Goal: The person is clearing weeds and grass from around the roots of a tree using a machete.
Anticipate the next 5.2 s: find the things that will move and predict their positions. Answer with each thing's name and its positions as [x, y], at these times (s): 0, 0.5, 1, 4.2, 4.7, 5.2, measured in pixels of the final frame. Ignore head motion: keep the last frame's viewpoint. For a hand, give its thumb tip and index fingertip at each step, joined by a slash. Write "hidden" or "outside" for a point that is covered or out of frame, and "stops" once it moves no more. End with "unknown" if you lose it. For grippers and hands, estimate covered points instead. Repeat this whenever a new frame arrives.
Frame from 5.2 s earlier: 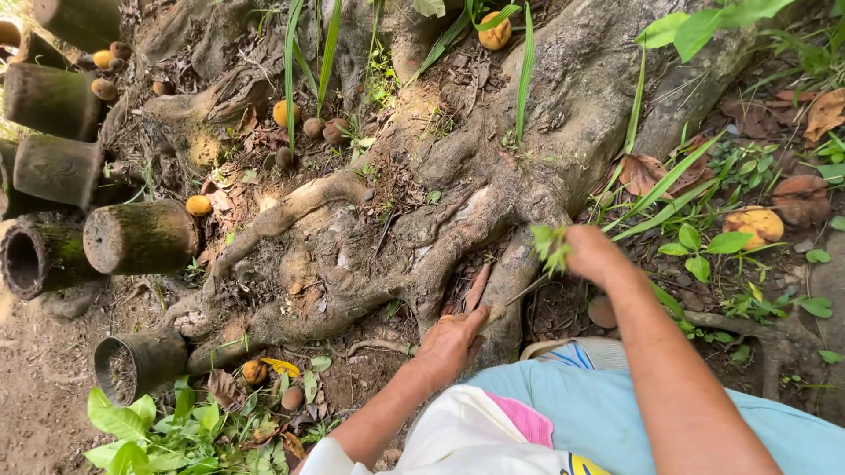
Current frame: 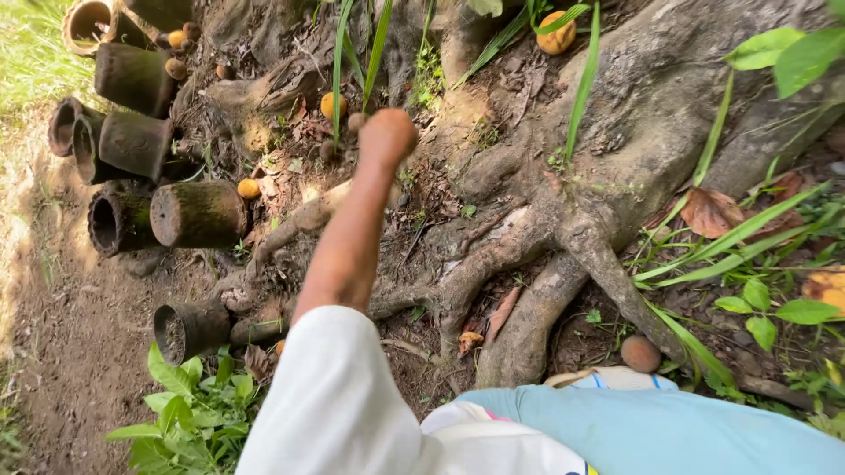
machete with wooden handle: hidden hidden [385, 108] [363, 155] [363, 158] [362, 163]
left hand: [399, 127]/[396, 140] [359, 161]/[349, 163] [370, 142]/[388, 162] [363, 182]/[356, 186] [376, 183]/[372, 184] [338, 201]/[327, 184]

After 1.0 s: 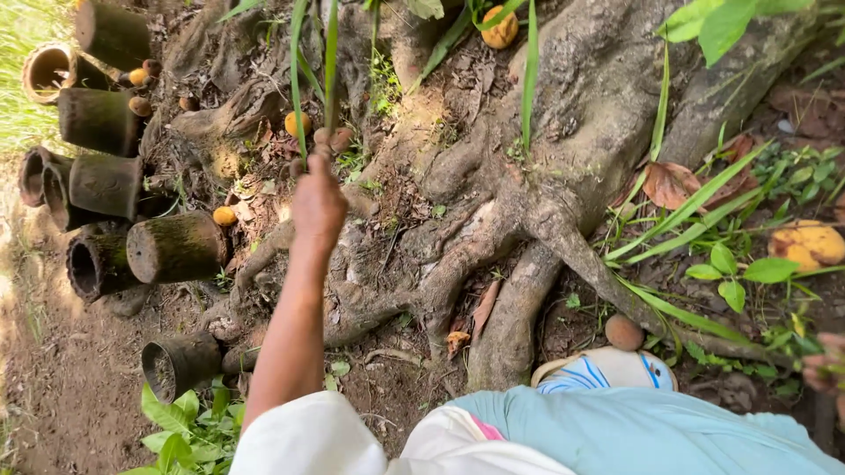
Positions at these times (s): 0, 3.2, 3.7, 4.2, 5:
machete with wooden handle: [330, 119] [324, 167] [321, 171] [317, 175] [523, 299]
bunch of green weeds and grass: [808, 348] hidden hidden hidden [729, 307]
left hand: [321, 154]/[344, 171] [328, 194]/[322, 200] [342, 193]/[339, 195] [299, 217]/[286, 202] [477, 333]/[476, 321]

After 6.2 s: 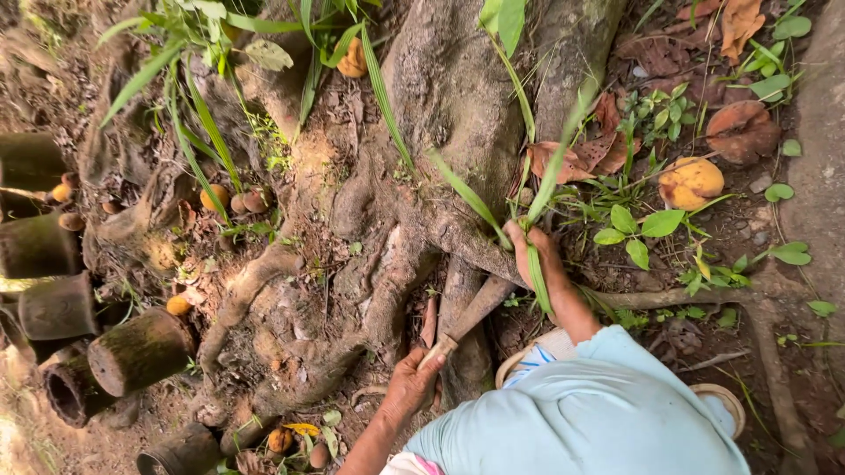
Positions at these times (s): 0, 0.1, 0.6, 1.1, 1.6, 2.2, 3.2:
machete with wooden handle: [469, 318] [468, 316] [453, 321] [473, 333] [475, 337] [481, 330] [477, 328]
bunch of green weeds and grass: [526, 222] [535, 230] [659, 220] [638, 202] [536, 184] [525, 193] [541, 223]
left hand: [442, 356]/[441, 363] [443, 356]/[441, 361] [413, 362]/[411, 352] [439, 392]/[448, 352] [453, 407]/[451, 353] [443, 415]/[458, 354] [462, 410]/[454, 353]
right hand: [516, 226]/[512, 234] [527, 215]/[519, 236] [630, 229]/[631, 250] [673, 199]/[646, 211] [526, 218]/[528, 218] [516, 233]/[517, 234] [548, 258]/[551, 269]

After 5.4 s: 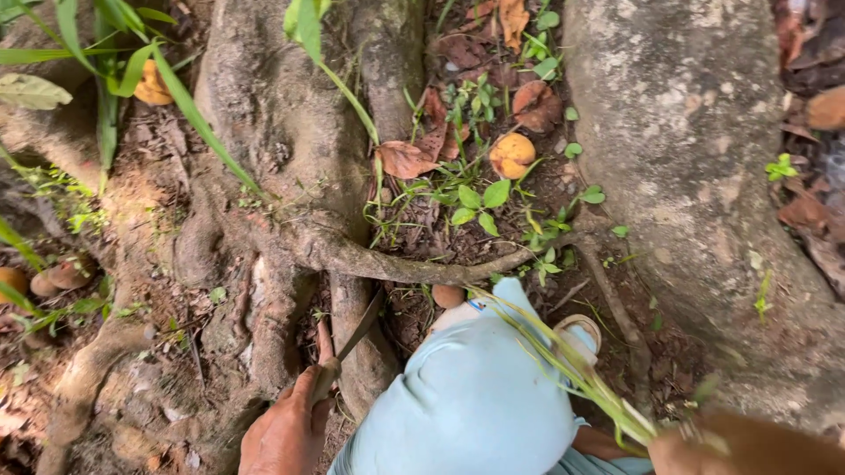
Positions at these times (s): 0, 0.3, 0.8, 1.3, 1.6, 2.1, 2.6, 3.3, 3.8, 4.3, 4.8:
machete with wooden handle: [354, 336] [363, 335] [369, 336] [431, 297] [434, 281] [443, 282] [442, 266] [398, 289] [480, 284] [489, 268] [449, 279]
bunch of green weeds and grass: hidden [607, 193] [542, 198] [470, 222] [494, 198] [524, 113] [649, 166] [672, 203] [528, 233] [537, 230] [663, 201]
yellow fruit with dark blemishes: [512, 156] [512, 156] [512, 156] [512, 156] [512, 156] [519, 157] [660, 188] [843, 163] stops
left hand: [325, 402]/[313, 369] [330, 403]/[317, 370] [307, 429]/[316, 403] [402, 357]/[394, 330] [399, 336]/[402, 322] [412, 340]/[403, 315] [406, 325]/[399, 311] [354, 359]/[364, 339] [432, 325]/[436, 319] [447, 313]/[444, 297] [406, 338]/[409, 326]

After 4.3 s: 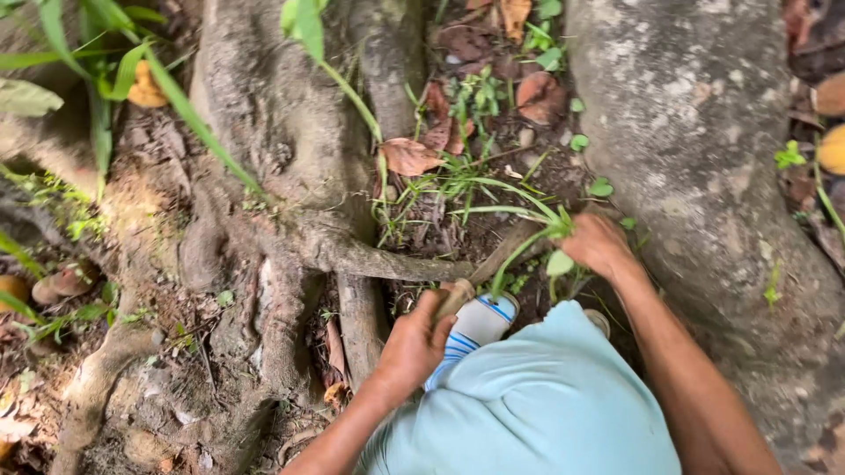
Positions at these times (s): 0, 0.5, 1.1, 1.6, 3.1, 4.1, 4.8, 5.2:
machete with wooden handle: [488, 268] [449, 280] [475, 261] [476, 268] [446, 253] [403, 261] [403, 241] [438, 208]
bunch of green weeds and grass: [535, 224] [662, 194] [512, 220] [540, 219] [473, 193] [426, 198] [577, 166] [449, 110]
left hand: [448, 315]/[444, 298] [408, 341]/[410, 328] [439, 316]/[436, 292] [438, 305]/[442, 300] [420, 313]/[414, 286] [396, 304]/[394, 305] [378, 306]/[379, 296] [426, 245]/[413, 241]
right hand: [556, 251]/[569, 253] [633, 222]/[644, 212] [553, 232]/[556, 230] [581, 241]/[572, 216] [503, 199]/[504, 191] [449, 188]/[415, 156] [624, 188]/[598, 145] [488, 132]/[472, 75]

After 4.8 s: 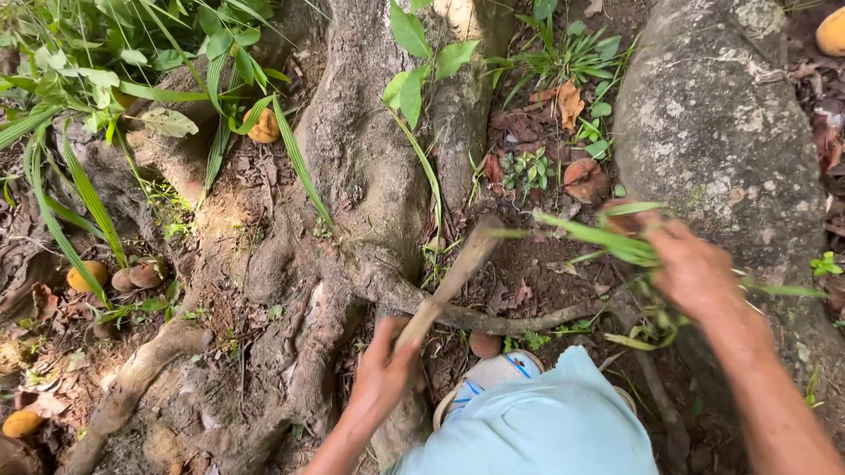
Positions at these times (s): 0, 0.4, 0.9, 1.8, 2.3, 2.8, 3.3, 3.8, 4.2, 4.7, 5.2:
machete with wooden handle: [449, 284] [484, 260] [501, 243] [482, 249] [471, 252] [471, 252] [471, 252] [471, 252] [479, 244] [471, 261] [420, 302]
bunch of green weeds and grass: [618, 241] [504, 179] [532, 225] [477, 259] [159, 10] hidden hidden hidden hidden hidden hidden
orange-yellow fruit: [263, 125] [263, 125] [263, 125] [263, 125] [263, 125] [276, 139] [289, 153] [832, 36] hidden hidden hidden
left hand: [420, 337]/[420, 330] [470, 291]/[458, 286] [465, 294]/[477, 256] [479, 246]/[472, 231] outside [274, 137]/[255, 110] [291, 135]/[281, 148] [579, 201]/[562, 138] [452, 304]/[437, 279] [432, 314]/[427, 297] [373, 381]/[368, 354]
right hand: [662, 267]/[639, 226] [537, 202]/[529, 153] [568, 237]/[564, 235] [492, 277]/[501, 236] [554, 313]/[551, 298] [622, 329]/[614, 329] [576, 341]/[572, 338] [572, 227]/[563, 179] [588, 204]/[573, 181] [605, 284]/[631, 262] [529, 339]/[570, 331]

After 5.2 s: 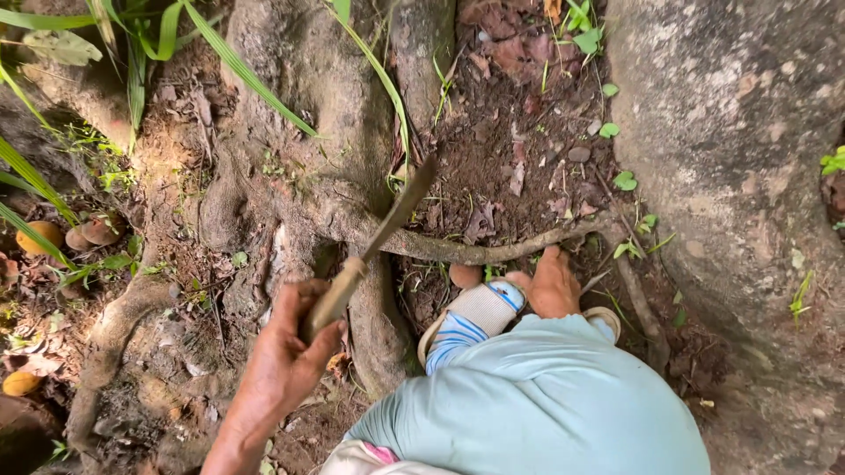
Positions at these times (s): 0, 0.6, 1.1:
machete with wooden handle: [380, 237] [360, 130] [370, 135]
left hand: [333, 325]/[327, 298] [338, 160]/[329, 154] [357, 189]/[342, 157]
right hand: [509, 264]/[552, 253] [563, 266]/[563, 265] [551, 244]/[553, 243]

